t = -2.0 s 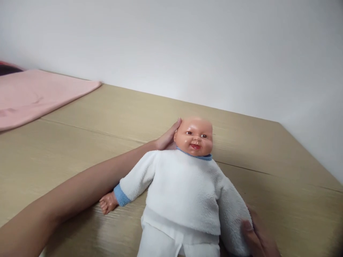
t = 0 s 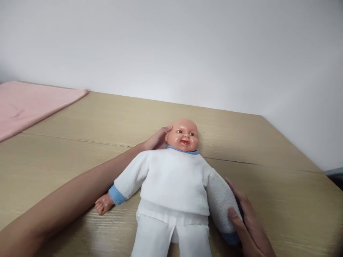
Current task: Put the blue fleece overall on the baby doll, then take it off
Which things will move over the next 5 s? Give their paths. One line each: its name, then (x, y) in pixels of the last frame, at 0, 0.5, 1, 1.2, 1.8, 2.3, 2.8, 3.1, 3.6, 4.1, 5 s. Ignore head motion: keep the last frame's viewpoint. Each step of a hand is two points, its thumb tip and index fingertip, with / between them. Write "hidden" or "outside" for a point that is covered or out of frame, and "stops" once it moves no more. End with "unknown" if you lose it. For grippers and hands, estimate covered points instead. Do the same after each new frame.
baby doll in white outfit: (174, 190) (175, 190) (175, 189) (175, 189) (175, 188) (174, 188) (174, 188) (174, 187) (174, 188) (174, 185) (174, 203)
left hand: (173, 127)/(185, 133) (174, 126)/(187, 133) (171, 126)/(179, 125) (171, 126)/(179, 126) (175, 126)/(186, 131) (175, 126)/(180, 128) (176, 128)/(176, 124) (176, 128)/(178, 125) (176, 129)/(176, 125) (175, 128)/(177, 125) (141, 154)/(144, 150)
right hand: (229, 205)/(225, 181) (227, 206)/(223, 187) (226, 205)/(222, 187) (226, 205)/(222, 187) (226, 205)/(221, 188) (226, 205)/(221, 188) (226, 205)/(221, 188) (225, 205)/(220, 188) (225, 204)/(220, 187) (225, 204)/(220, 187) outside

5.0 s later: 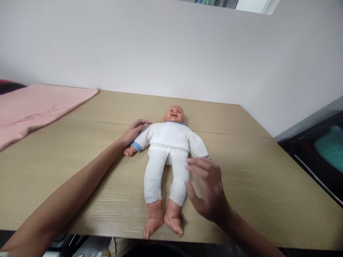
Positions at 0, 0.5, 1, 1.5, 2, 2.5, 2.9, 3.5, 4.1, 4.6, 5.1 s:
blue fleece overall: hidden hidden (194, 232) outside outside (173, 150) (174, 137) (174, 129) (177, 136) stops
left hand: (149, 124)/(150, 124) outside outside outside (206, 223)/(210, 198) (181, 107)/(183, 98) (177, 102)/(171, 100) (166, 85)/(156, 89) (172, 95)/(158, 89) (171, 107)/(176, 103) (168, 124)/(175, 123)
right hand: (190, 181)/(187, 170) (191, 250)/(184, 247) (211, 222)/(206, 220) outside (226, 236)/outside (187, 128)/(197, 84) (179, 116)/(190, 107) (191, 105)/(187, 93) (180, 114)/(175, 109) unknown

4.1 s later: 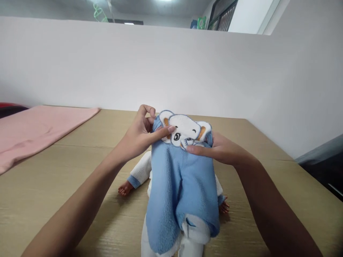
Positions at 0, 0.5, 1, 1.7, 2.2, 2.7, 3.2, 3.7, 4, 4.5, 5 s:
blue fleece overall: (182, 177) (184, 174) (184, 177) (182, 173) (187, 169) (187, 165) (187, 211) (190, 227) (187, 214) (188, 207) (188, 206)
left hand: (174, 128)/(157, 119) (173, 144)/(179, 136) (171, 172)/(179, 164) (154, 197)/(171, 182) (164, 175)/(159, 182) unknown

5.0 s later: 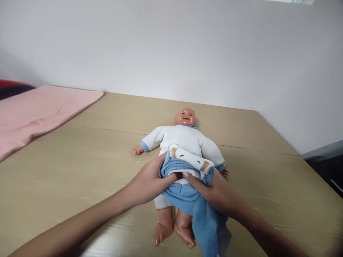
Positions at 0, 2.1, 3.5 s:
blue fleece overall: (192, 187) (180, 202) (194, 214)
left hand: (176, 173)/(180, 165) (156, 196)/(160, 185) (208, 204)/(204, 198)
right hand: (184, 172)/(174, 162) (178, 200)/(175, 190) (209, 213)/(204, 206)

